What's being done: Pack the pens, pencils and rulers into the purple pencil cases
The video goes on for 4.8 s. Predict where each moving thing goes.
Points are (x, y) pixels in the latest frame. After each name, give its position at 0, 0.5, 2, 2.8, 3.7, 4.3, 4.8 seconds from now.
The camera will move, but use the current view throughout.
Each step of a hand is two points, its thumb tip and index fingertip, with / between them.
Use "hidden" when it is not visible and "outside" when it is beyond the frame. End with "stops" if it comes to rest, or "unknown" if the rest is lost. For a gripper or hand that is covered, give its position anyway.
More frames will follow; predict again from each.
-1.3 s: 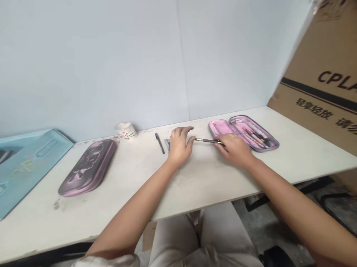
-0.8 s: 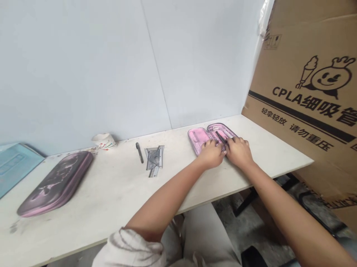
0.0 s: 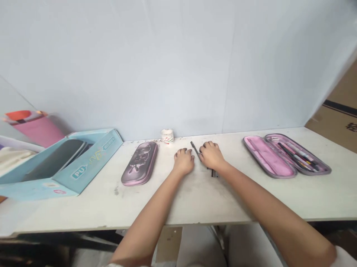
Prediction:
dark grey capped pen: (195, 149) (209, 144) hidden hidden hidden hidden hidden
long grey set square: (217, 156) (217, 156) (217, 156) (199, 161) (185, 170) (246, 134) (269, 150)
left hand: (193, 157)/(192, 151) (211, 155)/(211, 148) (239, 148)/(237, 141) (204, 165)/(197, 150) (186, 173)/(182, 169) (246, 147)/(243, 134) (270, 151)/(264, 146)
right hand: (200, 154)/(202, 151) (216, 149)/(218, 145) (254, 151)/(251, 150) (227, 162)/(224, 155) (188, 172)/(193, 168) (251, 146)/(246, 142) (271, 152)/(265, 152)

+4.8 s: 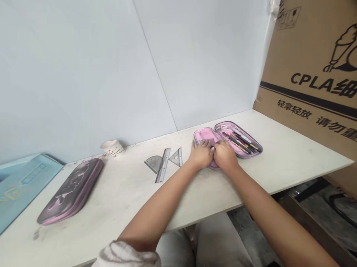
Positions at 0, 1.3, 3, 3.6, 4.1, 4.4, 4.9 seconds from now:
long grey set square: (212, 147) (209, 154) (209, 154) (209, 154) (209, 154) (209, 154) hidden
clear straight ruler: (163, 165) (165, 169) (205, 140) (214, 153) stops
grey protractor: (154, 163) (154, 163) (154, 163) (147, 172) (142, 176) (142, 174) (198, 149)
left hand: (214, 148)/(212, 142) (164, 162)/(169, 153) (222, 152)/(223, 143) (143, 168)/(148, 161) (143, 181)/(146, 169) (144, 177)/(144, 165) (198, 152)/(198, 138)
right hand: (216, 148)/(213, 148) (169, 163)/(171, 157) (208, 142)/(207, 137) (169, 145)/(169, 145) (146, 158)/(148, 162) (149, 167)/(147, 157) (203, 142)/(198, 132)

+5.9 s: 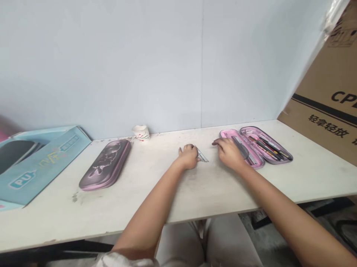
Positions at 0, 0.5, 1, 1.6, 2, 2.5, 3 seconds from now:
purple pencil case: (256, 147) (256, 147) (256, 147) (245, 149) (245, 146) (263, 146) (254, 142)
small clear set square: (201, 156) (198, 163) (218, 144) (238, 154) hidden hidden hidden
left hand: (199, 159)/(197, 155) (197, 167)/(196, 160) (214, 153)/(218, 147) (228, 159)/(233, 154) (258, 173)/(256, 155) (269, 153)/(252, 133) (255, 142)/(240, 129)
right hand: (220, 147)/(212, 144) (196, 152)/(195, 149) (220, 146)/(215, 137) (273, 138)/(273, 144) (275, 138)/(272, 137) (288, 163)/(283, 151) (273, 165)/(274, 165)

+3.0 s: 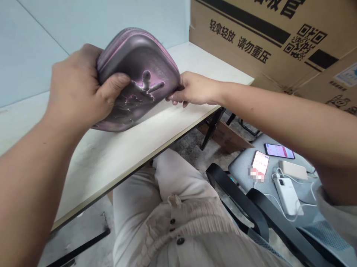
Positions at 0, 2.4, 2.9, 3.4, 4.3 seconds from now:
purple pencil case: (137, 78) (148, 56) (121, 44) (84, 123) outside
right hand: (168, 102)/(168, 102) (150, 16)/outside (132, 30)/(139, 2) unknown

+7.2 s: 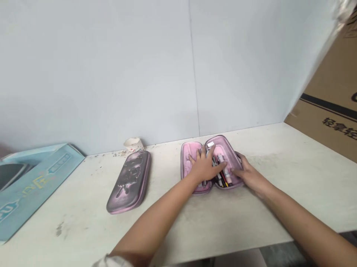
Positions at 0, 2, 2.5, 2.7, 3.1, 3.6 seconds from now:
purple pencil case: (212, 164) (218, 141) (202, 136) (213, 144) (272, 223) (253, 151)
left hand: (226, 164)/(214, 146) (199, 127)/(211, 129) unknown
right hand: (231, 168)/(231, 152) (238, 136)/(226, 137) (220, 163)/(218, 169) (245, 159)/(244, 165) (272, 169)/(275, 176) (255, 147)/(259, 141)

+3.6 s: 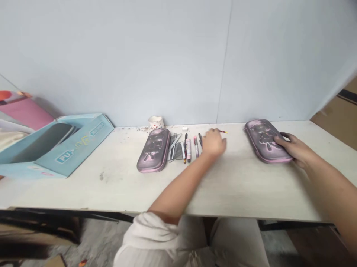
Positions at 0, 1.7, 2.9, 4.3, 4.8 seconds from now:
purple pencil case: (268, 140) (224, 136) stops
pink and white pen: (196, 146) hidden (200, 146) (203, 144) (212, 140)
right hand: (271, 137)/(275, 132) (197, 149)/(200, 149) (209, 143)/(209, 144) (210, 141)/(210, 138) (215, 140)/(213, 138)

